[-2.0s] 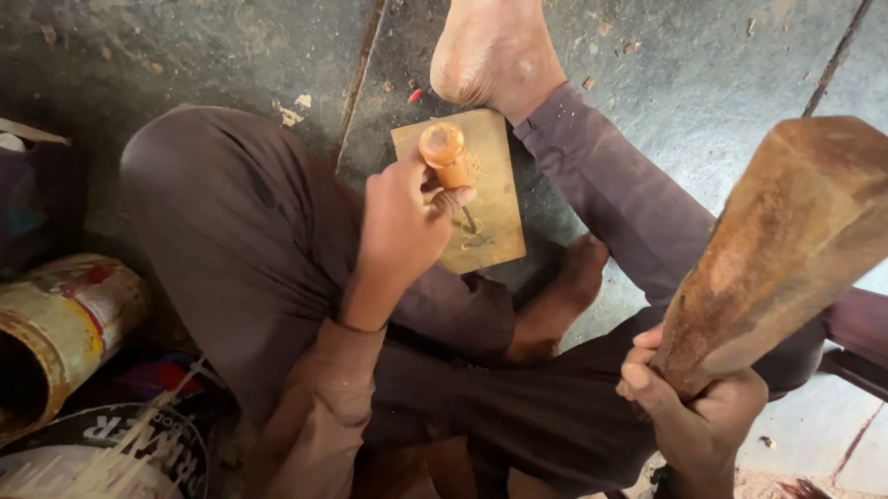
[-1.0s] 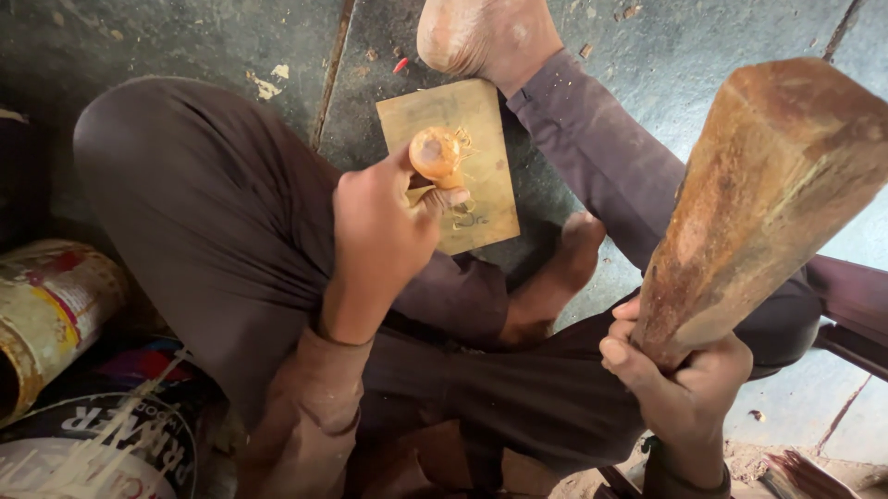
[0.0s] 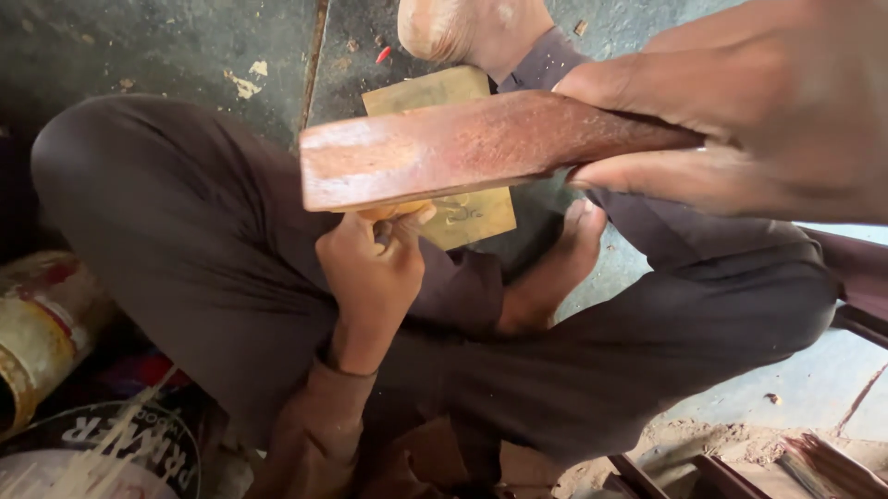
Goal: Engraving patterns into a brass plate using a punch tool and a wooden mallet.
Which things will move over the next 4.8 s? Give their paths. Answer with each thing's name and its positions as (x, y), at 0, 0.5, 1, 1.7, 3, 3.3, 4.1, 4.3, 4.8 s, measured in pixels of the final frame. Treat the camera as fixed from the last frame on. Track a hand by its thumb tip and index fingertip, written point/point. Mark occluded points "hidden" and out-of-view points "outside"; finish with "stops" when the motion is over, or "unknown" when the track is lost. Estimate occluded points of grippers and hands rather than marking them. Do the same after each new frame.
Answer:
wooden mallet: (479, 146) (443, 164) (421, 169) (427, 179) (447, 187) (441, 186) (439, 191) (440, 191) (445, 177)
left hand: (429, 198)/(402, 206) (410, 212)/(408, 209) (399, 210)/(409, 212) (406, 213)/(409, 218) (407, 224)/(423, 235) (408, 219)/(420, 231) (414, 221)/(422, 236) (415, 220)/(422, 234) (410, 218)/(412, 213)
right hand: (597, 189)/(558, 101) (561, 195)/(525, 95) (543, 202)/(510, 96) (559, 203)/(508, 113) (581, 216)/(545, 130) (566, 219)/(524, 134) (559, 218)/(517, 138) (561, 222)/(517, 139) (564, 208)/(528, 121)

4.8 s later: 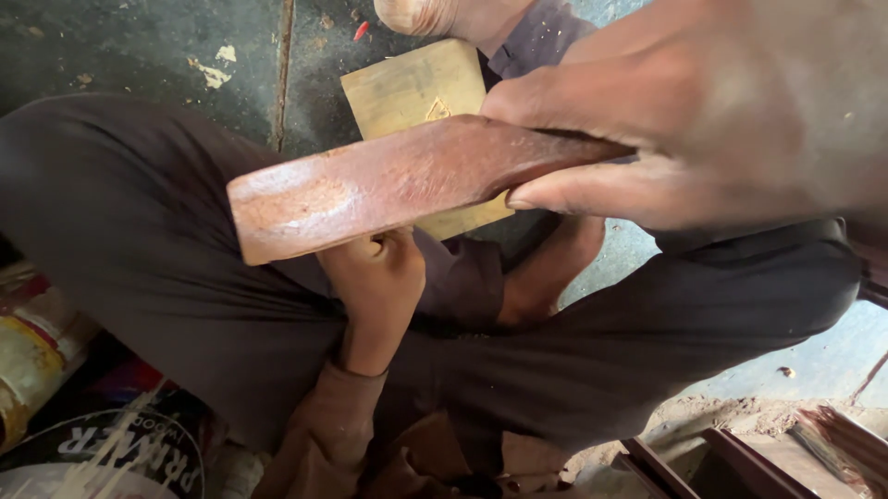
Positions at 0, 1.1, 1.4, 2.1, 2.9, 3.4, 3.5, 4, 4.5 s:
wooden-handled punch tool: hidden (407, 180) (410, 174) (411, 154) (416, 165) (417, 160) (417, 159) (413, 158) (415, 139)
wooden mallet: (413, 176) (443, 112) (444, 99) (447, 63) (469, 106) (508, 95) (499, 91) (474, 91) (513, 60)
left hand: (392, 215)/(393, 210) (406, 184)/(404, 174) (411, 182)/(409, 171) (425, 164)/(419, 140) (423, 171)/(406, 165) (416, 170)/(404, 166) (417, 168)/(402, 167) (411, 167)/(399, 157) (415, 159)/(403, 142)
right hand: (546, 206)/(503, 111) (579, 180)/(546, 99) unknown

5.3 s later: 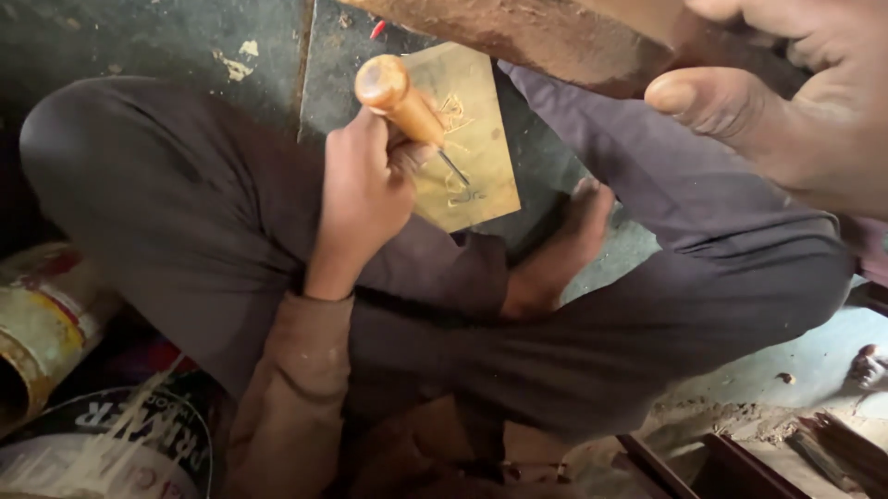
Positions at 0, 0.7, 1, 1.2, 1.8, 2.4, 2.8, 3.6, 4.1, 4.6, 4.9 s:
wooden-handled punch tool: (420, 122) (431, 139) (439, 139) (440, 148) (438, 137) (442, 127) (435, 127) (436, 131) (439, 129) (466, 129) (463, 123)
wooden mallet: (569, 37) (528, 53) (517, 52) (538, 84) (537, 61) (631, 38) (626, 38) (589, 45) (556, 56) (720, 100) (820, 126)
left hand: (430, 141)/(423, 115) (442, 152)/(431, 128) (441, 155)/(437, 133) (437, 157)/(431, 135) (436, 152)/(423, 133) (438, 145)/(430, 115) (440, 146)/(426, 119) (438, 146)/(430, 114) (444, 146)/(428, 125) (467, 151)/(457, 124) (482, 144)/(474, 129)
right hand: (653, 107)/(675, 58) (639, 132)/(667, 68) (633, 130)/(658, 63) (641, 148)/(643, 99) (632, 138)/(648, 73) (640, 130)/(654, 92) (639, 108)/(643, 57) (629, 118)/(657, 78) (637, 113)/(642, 72) (789, 66)/(795, 84) (818, 197)/(768, 158)

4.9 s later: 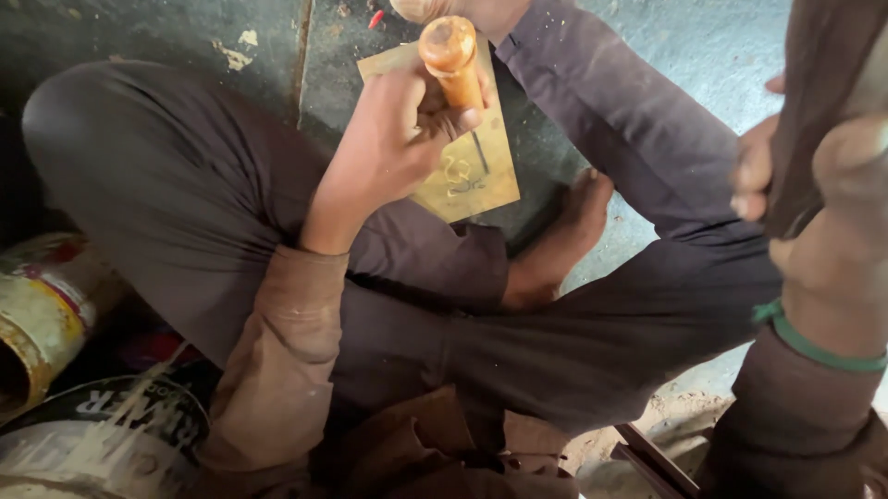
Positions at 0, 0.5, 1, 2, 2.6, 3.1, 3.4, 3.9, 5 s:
wooden-handled punch tool: (463, 93) (455, 99) (453, 110) (463, 109) (473, 97) (482, 95) (483, 97) (492, 110) (524, 109)
wooden mallet: (828, 90) (825, 101) (547, 61) (648, 39) (652, 55) (674, 62) (680, 60) (664, 81) (687, 94)
left hand: (483, 114)/(475, 100) (471, 115)/(459, 103) (456, 115)/(459, 96) (446, 131)/(455, 84) (463, 120)/(468, 71) (482, 113)/(475, 86) (484, 112)/(476, 91) (483, 110)/(486, 90) (525, 131)/(523, 103)
right hand: (826, 161)/(775, 128) (834, 204)/(765, 158) (635, 148)/(675, 83) (672, 162)/(716, 121) (675, 141)/(700, 133) (686, 156)/(709, 150) (692, 159)/(716, 163) (683, 174)/(718, 173) (696, 214)/(715, 221)

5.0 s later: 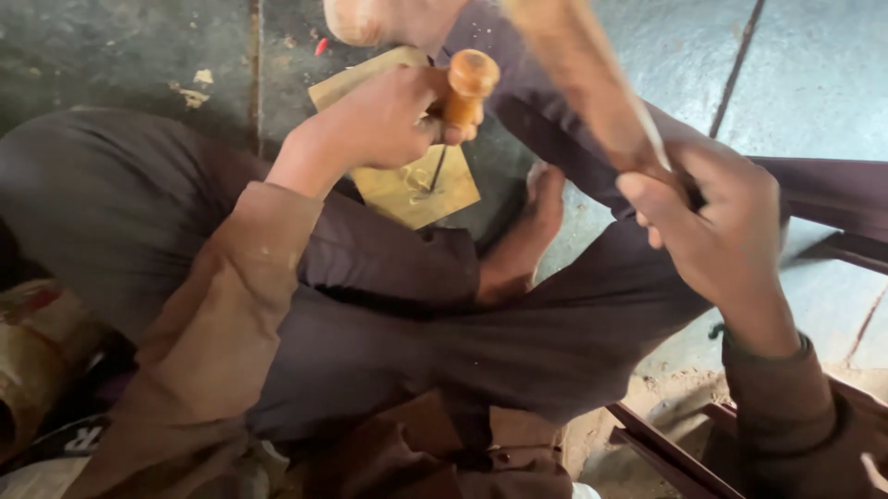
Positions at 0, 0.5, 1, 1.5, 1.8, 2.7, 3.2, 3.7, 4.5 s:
wooden-handled punch tool: (461, 114) (460, 115) (409, 121) (394, 139) (390, 133) (389, 129) stops
wooden mallet: (594, 80) (656, 140) (629, 149) (486, 101) (477, 88) (475, 49) (463, 83) (449, 83) (467, 66)
left hand: (464, 134)/(459, 108) (468, 136)/(472, 110) (428, 141)/(409, 98) (403, 149)/(392, 122) (398, 146)/(386, 119) (402, 139)/(385, 114) stops
right hand: (620, 187)/(641, 191) (656, 240)/(649, 245) (641, 241)/(639, 227) (573, 190)/(605, 145) (553, 165)/(586, 105) (568, 159)/(594, 101) (549, 163)/(579, 98) (545, 163)/(570, 97) (556, 171)/(585, 105)

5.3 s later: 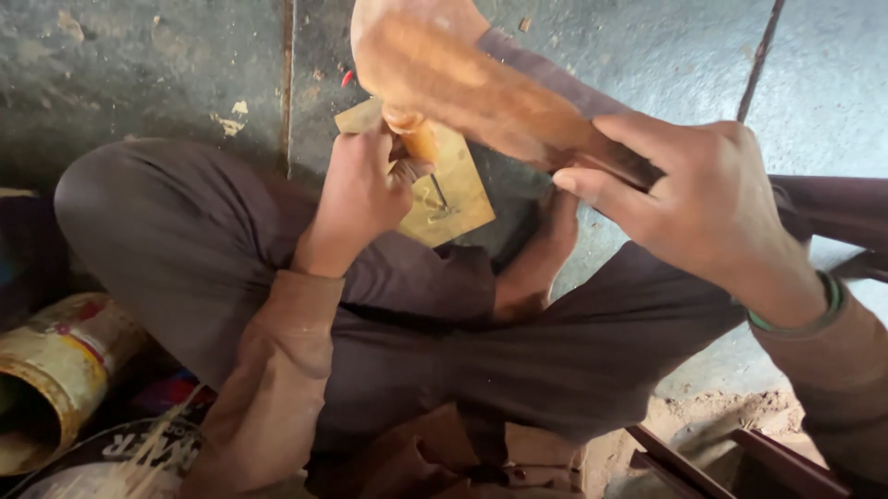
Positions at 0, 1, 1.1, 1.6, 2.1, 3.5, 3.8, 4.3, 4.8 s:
wooden-handled punch tool: (420, 147) (454, 134) (457, 136) (459, 136) (457, 138) (458, 132) (463, 134) (474, 135) (492, 145)
wooden mallet: (493, 100) (702, 109) (699, 112) (693, 132) (605, 88) (609, 107) (577, 95) (568, 108) (630, 134)
left hand: (426, 155)/(416, 127) (466, 149)/(466, 137) (470, 149)/(470, 136) (458, 148)/(472, 126) (452, 144)/(474, 118) (460, 144)/(472, 122) (452, 142)/(479, 118) (465, 146)/(490, 123) (483, 147)/(509, 129)
right hand: (567, 189)/(603, 137) (630, 238)/(655, 230) (628, 238)/(651, 226) (626, 241)/(650, 221) (627, 190)/(653, 143) (636, 200)/(657, 138) (613, 195)/(630, 159) (611, 206)/(638, 153) (635, 243)/(645, 200)

